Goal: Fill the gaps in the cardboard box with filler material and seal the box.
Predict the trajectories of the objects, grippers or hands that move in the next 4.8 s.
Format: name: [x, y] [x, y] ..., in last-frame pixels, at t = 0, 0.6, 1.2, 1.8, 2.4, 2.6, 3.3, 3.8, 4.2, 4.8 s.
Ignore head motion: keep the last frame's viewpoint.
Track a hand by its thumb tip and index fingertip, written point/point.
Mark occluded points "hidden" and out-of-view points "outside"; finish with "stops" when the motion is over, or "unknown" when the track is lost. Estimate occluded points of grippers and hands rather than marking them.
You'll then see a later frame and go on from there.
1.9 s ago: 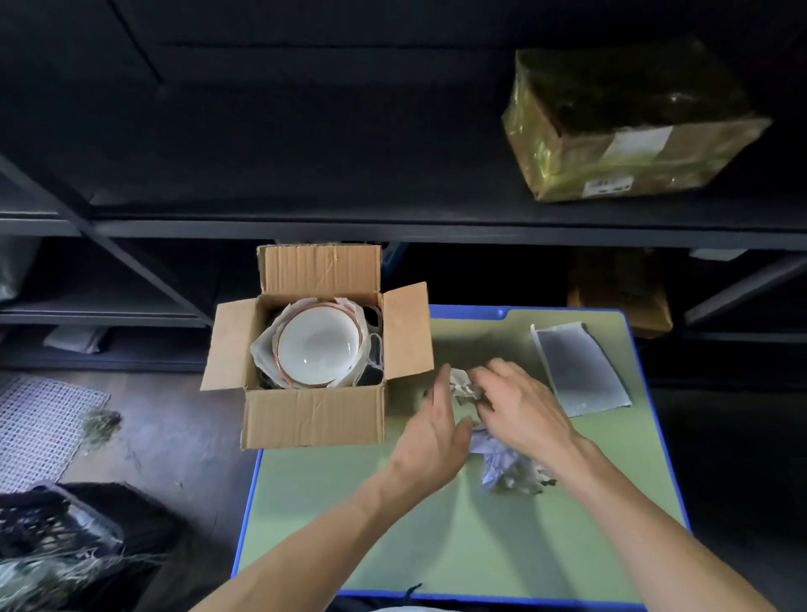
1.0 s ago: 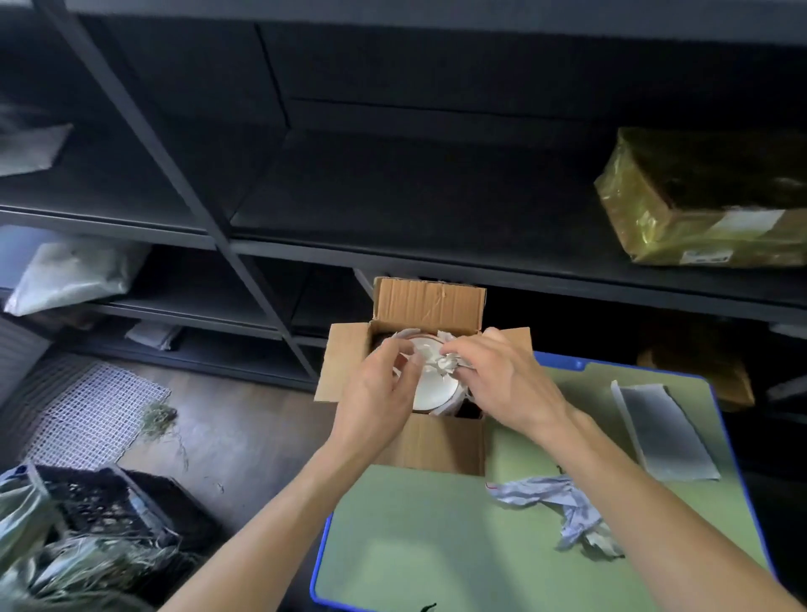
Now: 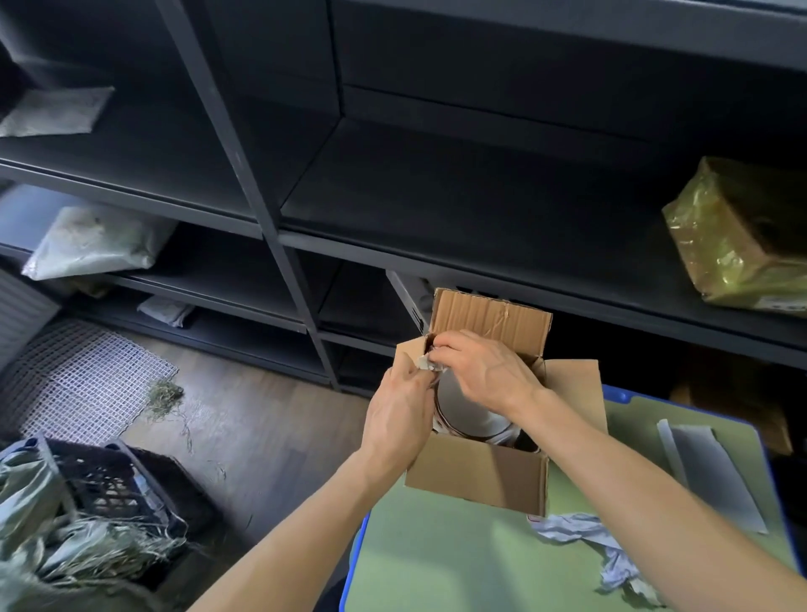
crumpled white paper wad: hidden hidden hidden [659, 511] [659, 511] [659, 511] [659, 511] [637, 501] [707, 502] [679, 475]
left hand: [428, 381]/[434, 378] [425, 396]/[437, 375] [427, 399]/[425, 380] [432, 402]/[429, 391] [441, 428]/[447, 411] [493, 442]/[498, 437] [644, 523]/[632, 505] [629, 514]/[623, 495] [683, 518]/[676, 468] [650, 484]/[649, 463]
right hand: [456, 363]/[431, 355] [458, 391]/[433, 353] [464, 389]/[442, 364] [454, 392]/[435, 348] [504, 414]/[477, 371] [565, 437]/[530, 397] [710, 556]/[690, 514] [652, 523]/[640, 500] [703, 513]/[710, 509] [663, 472]/[650, 444]

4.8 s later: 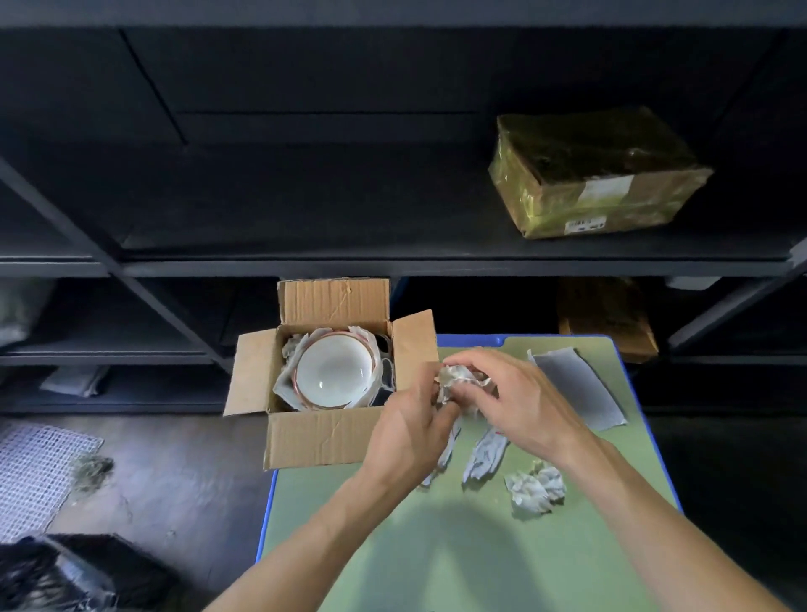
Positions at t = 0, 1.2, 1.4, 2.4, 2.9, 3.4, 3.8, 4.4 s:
crumpled white paper wad: [459, 380] [273, 356] [276, 366] [280, 393] [275, 401] [281, 397] [290, 394] [293, 394]
left hand: [458, 398]/[455, 380] [281, 364]/[278, 347] [282, 382]/[276, 357] [281, 375]/[294, 376] [294, 377]/[296, 378] [294, 379]/[292, 380] [285, 386]/[301, 379] [286, 391]/[297, 383]
right hand: [457, 383]/[447, 363] [272, 353]/[275, 340] [274, 368]/[280, 359] [279, 400]/[283, 392] [291, 440]/[277, 401] [279, 426]/[276, 412] [303, 430]/[281, 409] [289, 424]/[295, 417]

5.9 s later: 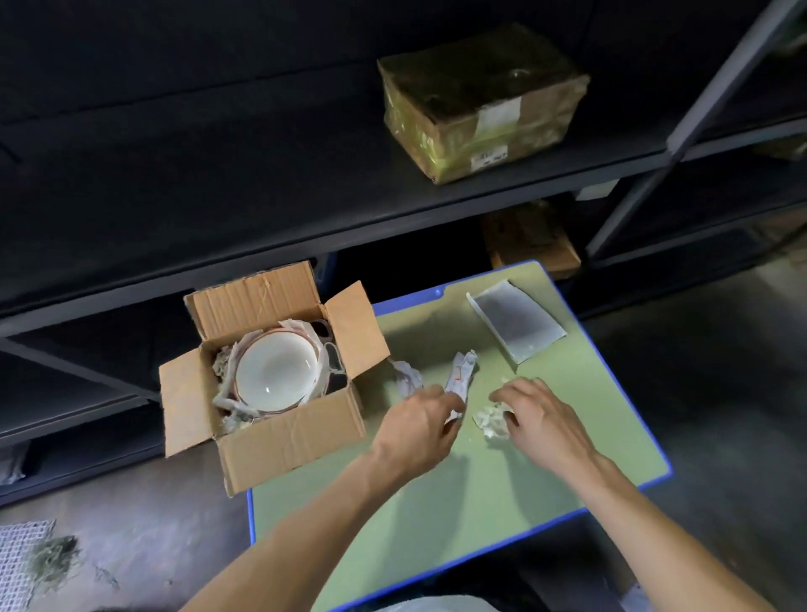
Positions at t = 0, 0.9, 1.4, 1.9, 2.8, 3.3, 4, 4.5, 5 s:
crumpled white paper wad: [493, 420] [481, 390] [389, 340] [314, 315] [312, 322] [319, 329] stops
left hand: [456, 412]/[458, 408] [475, 385]/[471, 385] [379, 331]/[374, 330] [313, 336]/[300, 329] [301, 326]/[296, 316] [299, 325]/[295, 325] [339, 342]/[341, 349] [468, 394]/[468, 391] [483, 397]/[479, 380]
right hand: [509, 412]/[489, 393] [481, 396]/[478, 382] [385, 346]/[384, 327] [314, 315]/[318, 307] [336, 336]/[327, 340] [351, 348]/[338, 353] [426, 350]/[415, 345] [518, 403]/[505, 377] [508, 402]/[504, 377]

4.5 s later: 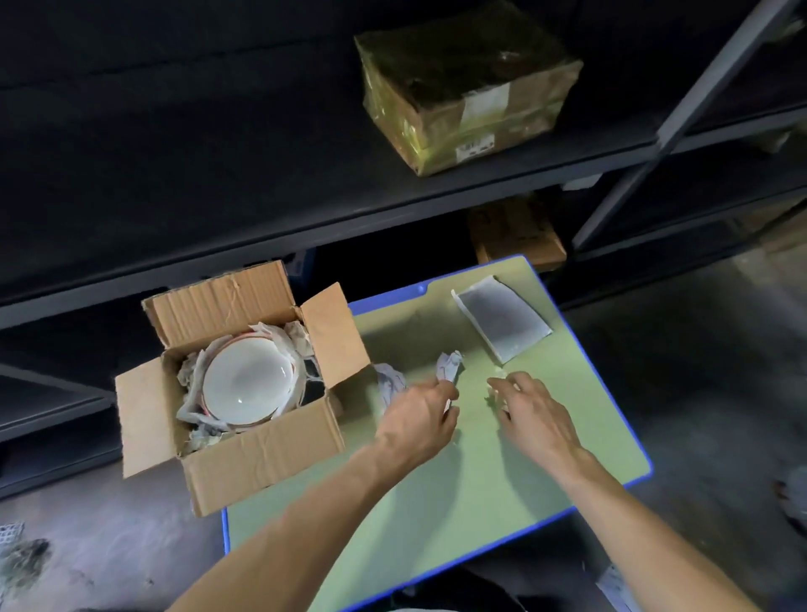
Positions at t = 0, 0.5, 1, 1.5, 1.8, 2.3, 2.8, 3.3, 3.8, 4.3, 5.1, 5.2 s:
crumpled white paper wad: [499, 395] [494, 395] [420, 380] [305, 362] [285, 387] [290, 398] [295, 393] [295, 394] [300, 390] [301, 389] [306, 387] [306, 386]
left hand: [452, 401]/[452, 396] [468, 402]/[463, 383] [422, 370]/[413, 363] [291, 393]/[297, 391] [289, 389]/[276, 378] [275, 390]/[274, 397] [277, 388]/[275, 398] [278, 389]/[275, 399] [278, 391]/[276, 401] [286, 393]/[284, 400] [312, 387]/[308, 401] [331, 392]/[328, 406]
right hand: [503, 407]/[490, 379] [492, 406]/[488, 380] [417, 392]/[407, 363] [317, 363]/[297, 342] [308, 380]/[279, 372] [321, 384]/[294, 393] [324, 390]/[294, 393] [335, 402]/[313, 405] [336, 397]/[319, 406] [336, 400]/[323, 409] [387, 400]/[356, 394] [416, 387]/[385, 384]

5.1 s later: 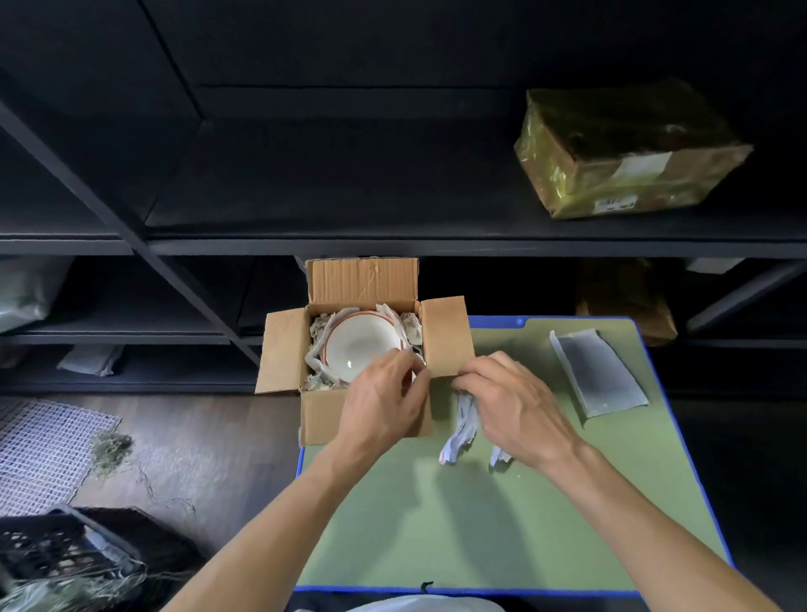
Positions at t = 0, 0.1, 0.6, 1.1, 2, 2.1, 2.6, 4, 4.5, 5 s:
long bluish-white paper strip: [462, 428] [462, 428] [462, 428] [477, 402] [419, 369] [394, 363] [323, 345] [318, 340] stops
bluish-white paper strip with red mark: [501, 454] [501, 454] [520, 428] [519, 423] [504, 443] stops
left hand: [423, 369]/[415, 380] [439, 377]/[432, 389] [491, 436]/[482, 434] [462, 437]/[455, 418] [425, 381]/[411, 399] [396, 371]/[383, 375] [320, 364]/[313, 371] [311, 391]/[318, 395] [324, 372]/[319, 394] [332, 371]/[332, 379]
right hand: [484, 402]/[456, 389] [512, 401]/[483, 389] [544, 425]/[525, 418] [531, 434]/[511, 421] [432, 378]/[411, 346] [406, 368]/[391, 337] [332, 330]/[327, 323] [343, 321]/[319, 327] [337, 321]/[330, 327] [357, 347]/[331, 327]

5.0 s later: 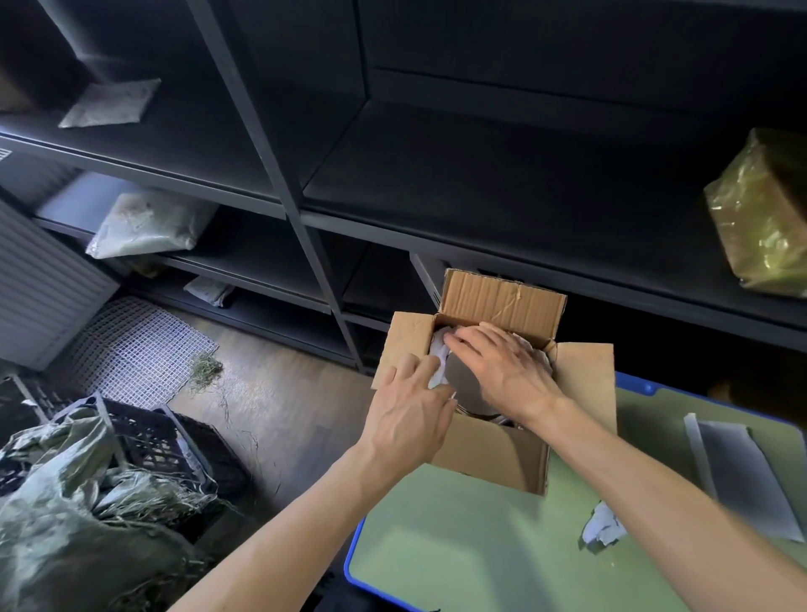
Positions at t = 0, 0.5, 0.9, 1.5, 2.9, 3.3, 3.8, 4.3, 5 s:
bluish-white paper strip with red mark: [604, 525] [604, 525] [604, 525] hidden [655, 550] [632, 538] [665, 512] [655, 516] [684, 529]
left hand: [454, 394]/[447, 398] [447, 399]/[438, 403] [441, 403]/[441, 402] [460, 402]/[432, 411] [679, 557]/[695, 544] [653, 550]/[643, 550] [657, 531]/[672, 527] [651, 507]/[676, 488] [678, 522]/[683, 517]
right hand: [479, 373]/[456, 343] [483, 385]/[449, 343] [487, 374]/[451, 337] [478, 393]/[445, 355] [746, 604]/[702, 551] outside [718, 572]/[712, 542] [691, 559]/[688, 512] [724, 567]/[729, 543]

